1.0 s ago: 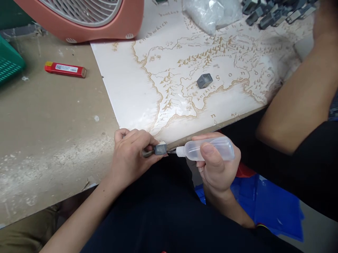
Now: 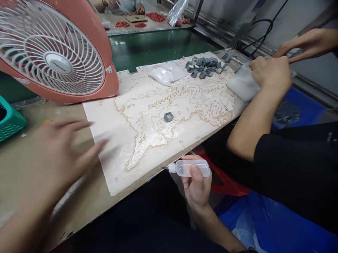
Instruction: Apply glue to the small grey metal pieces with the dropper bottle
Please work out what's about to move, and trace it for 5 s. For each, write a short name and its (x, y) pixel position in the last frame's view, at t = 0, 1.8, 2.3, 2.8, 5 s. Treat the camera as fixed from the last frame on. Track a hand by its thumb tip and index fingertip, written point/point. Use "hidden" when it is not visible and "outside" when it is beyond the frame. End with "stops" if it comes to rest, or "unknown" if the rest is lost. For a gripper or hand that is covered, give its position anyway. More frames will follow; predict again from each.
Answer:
clear plastic dropper bottle: (191, 168) (172, 178) (174, 179) (171, 175) (209, 180)
small grey metal piece: (168, 117) (135, 179) (134, 179) (135, 181) hidden
small grey metal piece: hidden (172, 121) (172, 121) (172, 121) (168, 127)
right hand: (191, 161)/(182, 159) (162, 168)/(163, 163) (171, 174)/(168, 166) (167, 166)/(163, 169) (203, 175)/(197, 165)

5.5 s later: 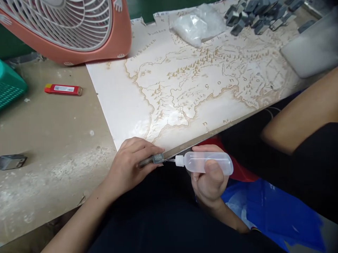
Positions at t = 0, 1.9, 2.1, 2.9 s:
clear plastic dropper bottle: (206, 162) hidden (195, 159) (200, 159)
left hand: (161, 160)/(163, 151) (163, 155)/(152, 154) (162, 155)/(152, 154) (161, 155)/(157, 155)

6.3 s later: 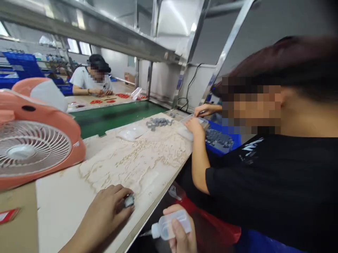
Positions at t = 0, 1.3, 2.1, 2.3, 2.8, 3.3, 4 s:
clear plastic dropper bottle: (172, 225) (148, 242) outside (152, 244) (143, 243) (145, 237) (152, 237)
small grey metal piece: (128, 201) outside outside outside outside outside outside
left hand: (131, 203)/(133, 196) outside outside outside outside outside outside
right hand: (172, 211)/(163, 210) (133, 235)/(138, 228) (144, 248)/(144, 234) (147, 236)/(142, 233) (137, 234)/(136, 236) (138, 231)/(138, 231) (148, 231)/(143, 226)

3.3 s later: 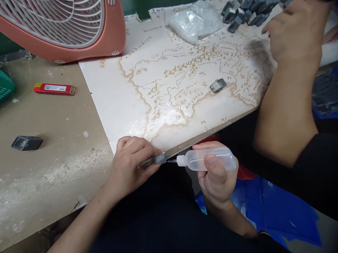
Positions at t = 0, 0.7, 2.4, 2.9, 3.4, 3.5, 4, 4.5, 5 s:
clear plastic dropper bottle: (209, 160) (212, 161) (239, 172) (226, 169) (205, 161) (198, 158) (194, 156) (200, 157) (205, 164)
small grey metal piece: (155, 160) (158, 156) (23, 140) stops
small grey metal piece: (218, 86) (218, 86) (218, 86) (180, 113) (152, 154) stops
left hand: (156, 156)/(161, 154) (169, 157)/(150, 157) (167, 99)/(165, 78) (184, 123)/(181, 114) (161, 156)/(157, 146) (161, 156)/(157, 146) (162, 157)/(157, 147) (162, 156)/(157, 147) (160, 156)/(157, 149)
right hand: (203, 151)/(193, 149) (211, 155)/(196, 147) (243, 169)/(223, 155) (269, 46)/(255, 64) unknown

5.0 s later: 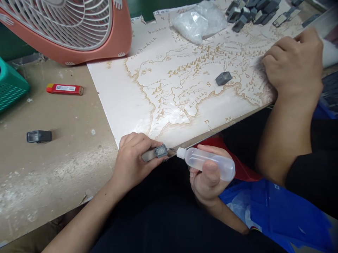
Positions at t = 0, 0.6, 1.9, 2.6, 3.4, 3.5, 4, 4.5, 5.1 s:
clear plastic dropper bottle: (208, 162) (199, 156) (239, 161) (238, 162) (199, 155) (197, 155) (203, 155) stops
small grey metal piece: (156, 153) (156, 153) (40, 146) stops
small grey metal piece: (223, 78) (223, 78) (223, 78) (163, 140) (161, 154) (161, 154) (161, 156) (161, 156) (155, 154)
left hand: (163, 154)/(161, 148) (160, 151)/(162, 148) (148, 99)/(139, 74) (163, 139)/(170, 131) (157, 151)/(163, 147) (158, 151)/(163, 148) (156, 151)/(165, 147) (155, 151)/(165, 149) (166, 156)/(163, 145)
right hand: (206, 155)/(199, 146) (199, 146)/(186, 147) (233, 156)/(222, 145) (241, 155)/(218, 147) (199, 146)/(186, 146) (197, 146)/(185, 146) (200, 145)/(188, 147) (202, 145)/(190, 145) (204, 151)/(193, 145)

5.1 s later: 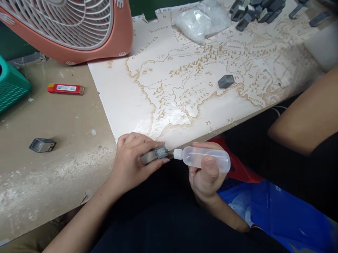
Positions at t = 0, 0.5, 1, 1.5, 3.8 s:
clear plastic dropper bottle: (204, 158) (197, 156) (213, 165) (236, 179) (204, 157)
small grey metal piece: (156, 155) (156, 154) (138, 152) hidden (67, 132)
small grey metal piece: (226, 82) (226, 82) (226, 82) (226, 82) (161, 156)
left hand: (166, 157)/(163, 146) (166, 156)/(163, 146) (142, 149)/(141, 140) (126, 104)/(118, 81) (161, 155)/(165, 150)
right hand: (205, 153)/(194, 147) (196, 148)/(187, 144) unknown

